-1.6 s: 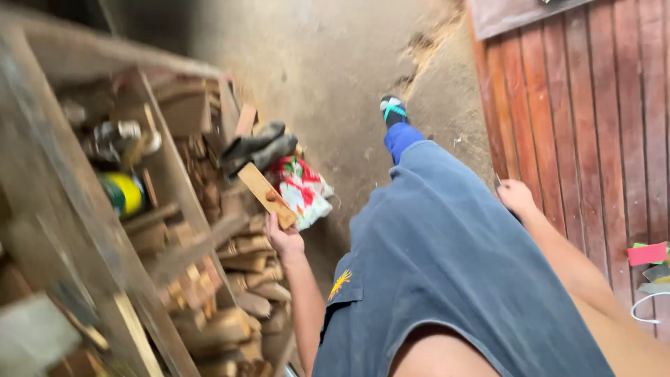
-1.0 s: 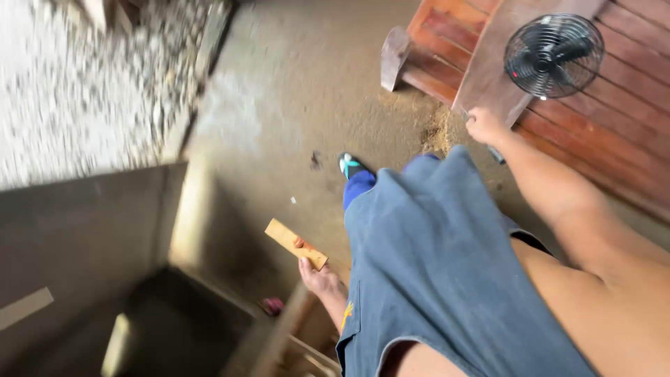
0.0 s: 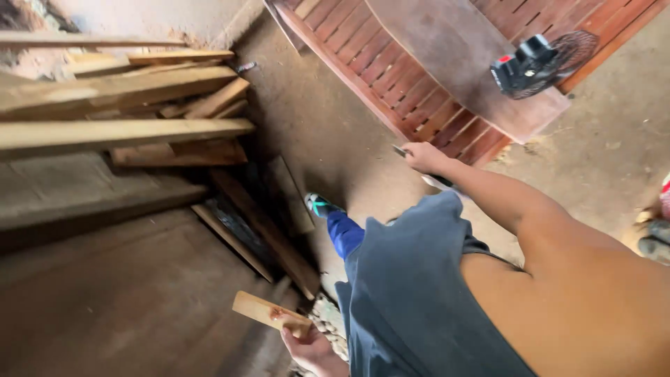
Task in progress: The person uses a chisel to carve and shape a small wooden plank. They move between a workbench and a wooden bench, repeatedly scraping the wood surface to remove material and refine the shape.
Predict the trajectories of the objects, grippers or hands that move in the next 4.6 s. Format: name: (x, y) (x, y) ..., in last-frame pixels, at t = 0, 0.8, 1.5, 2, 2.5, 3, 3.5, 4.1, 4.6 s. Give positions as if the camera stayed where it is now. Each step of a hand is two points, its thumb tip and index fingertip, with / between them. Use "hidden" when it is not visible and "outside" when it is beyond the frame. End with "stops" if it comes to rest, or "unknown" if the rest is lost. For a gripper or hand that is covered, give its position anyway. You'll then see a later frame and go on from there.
small wooden plank with a blob of brown filler: (271, 314) outside outside outside outside outside outside outside outside
dark-handled metal chisel: (427, 171) (328, 82) (247, 18) outside outside outside outside outside outside
left hand: (283, 332)/(283, 324) outside outside outside outside outside outside outside outside
right hand: (408, 156)/(399, 153) (329, 55)/(326, 59) (262, 10)/(253, 13) outside outside outside outside outside outside

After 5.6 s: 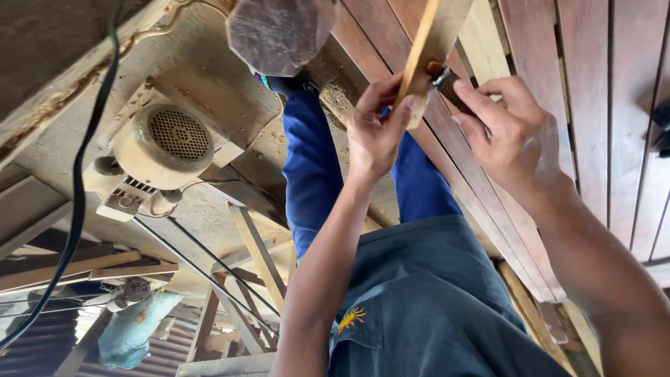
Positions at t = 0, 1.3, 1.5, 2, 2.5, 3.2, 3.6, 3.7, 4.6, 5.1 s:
small wooden plank with a blob of brown filler: (433, 47) (424, 58) (421, 58) (358, 120) (345, 129) (341, 120) (340, 119) (330, 120) stops
dark-handled metal chisel: (456, 94) (453, 104) (446, 99) (437, 69) (413, 81) (381, 97) (382, 138) (403, 108) hidden hidden
left hand: (412, 101)/(406, 78) (405, 105)/(398, 79) (403, 107)/(395, 81) (352, 160)/(342, 145) (342, 169)/(334, 154) (337, 151)/(331, 137) (334, 149)/(331, 137) (328, 152)/(327, 137) (327, 158)/(325, 142) (327, 158)/(325, 142)
right hand: (460, 114)/(461, 86) (460, 117)/(461, 100) (455, 110)/(459, 92) (429, 77)/(429, 51) (363, 17)/outside (373, 103)/(373, 81) (389, 143)/(385, 131) (404, 110)/(399, 93) (365, 13)/outside (364, 9)/outside

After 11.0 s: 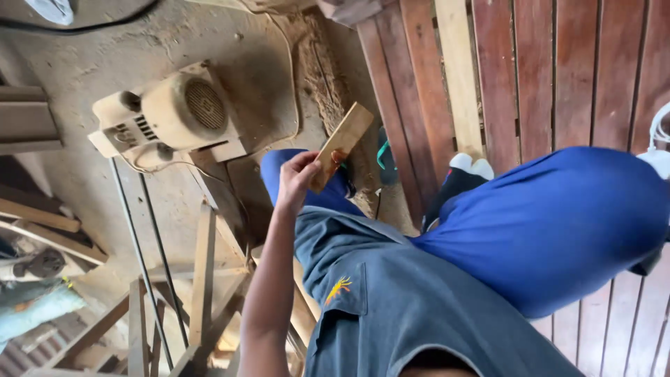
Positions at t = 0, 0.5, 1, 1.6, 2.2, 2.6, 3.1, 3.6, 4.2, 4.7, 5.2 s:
small wooden plank with a blob of brown filler: (341, 147) (456, 87) (454, 20) (454, 15) (453, 18) (446, 20) (453, 18) (478, 48) (456, 78) stops
left hand: (319, 163)/(321, 154) (424, 100)/(430, 90) (425, 59)/(426, 53) (427, 57)/(423, 50) (426, 53)/(424, 44) (421, 56)/(417, 48) (425, 63)/(422, 52) (425, 93)/(435, 80) (419, 102)/(430, 94) stops

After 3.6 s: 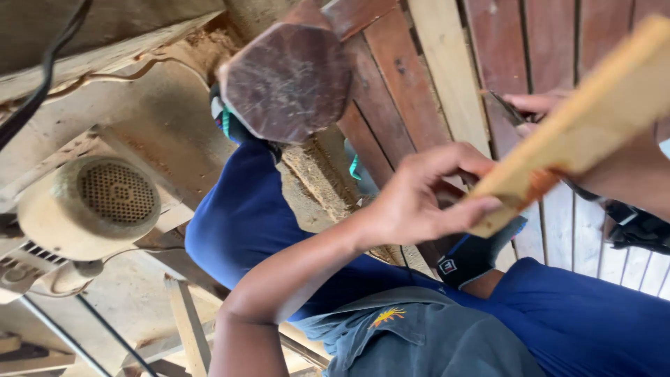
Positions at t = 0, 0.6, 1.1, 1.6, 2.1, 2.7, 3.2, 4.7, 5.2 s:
small wooden plank with a blob of brown filler: (574, 128) (536, 174) (538, 169) (533, 168) (526, 174) (522, 185) (520, 183) (530, 93) (493, 55)
dark-handled metal chisel: (513, 113) hidden hidden hidden hidden hidden hidden (479, 99) (612, 85)
left hand: (490, 204)/(494, 172) (481, 216)/(484, 189) (483, 211)/(487, 185) (480, 211)/(486, 185) (478, 212)/(486, 185) (473, 222)/(482, 191) (473, 219)/(485, 189) (454, 187)/(452, 158) (453, 139)/(444, 117)
right hand: (527, 135)/(513, 99) (391, 97)/(371, 74) (398, 100)/(376, 78) (387, 102)/(381, 92) (372, 102)/(365, 97) (384, 96)/(382, 96) (368, 100)/(370, 82) (497, 123)/(482, 86) (600, 113)/(609, 52)

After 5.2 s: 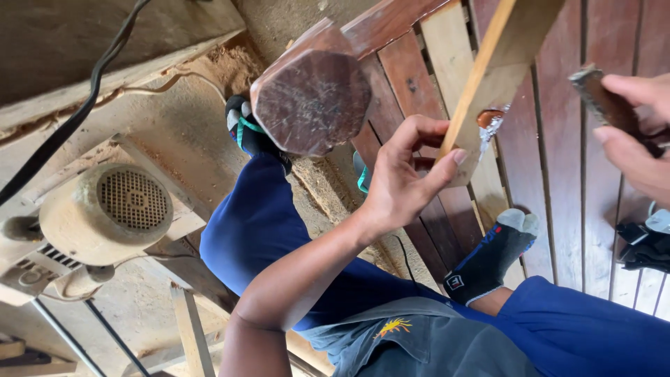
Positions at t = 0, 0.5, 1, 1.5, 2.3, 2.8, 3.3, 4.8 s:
small wooden plank with a blob of brown filler: (496, 79) (535, 107) (501, 99) (509, 103) (476, 69) (488, 66) (493, 80) (473, 74)
dark-handled metal chisel: (612, 108) (440, 96) (425, 86) (410, 76) (550, 138) (511, 142) (535, 149) (544, 144)
left hand: (459, 156)/(450, 134) (471, 191)/(469, 167) (450, 192)/(444, 165) (457, 190)/(450, 166) (453, 155)/(438, 135) (456, 159)/(444, 136) (459, 147)/(452, 127) (451, 139)/(443, 115)
right hand: (602, 133)/(608, 77) (451, 118)/(440, 80) (425, 103)/(407, 77) (414, 81)/(421, 95) (550, 156)/(552, 110) (529, 165)/(519, 137) (525, 163)/(533, 130) (535, 161)/(539, 128)

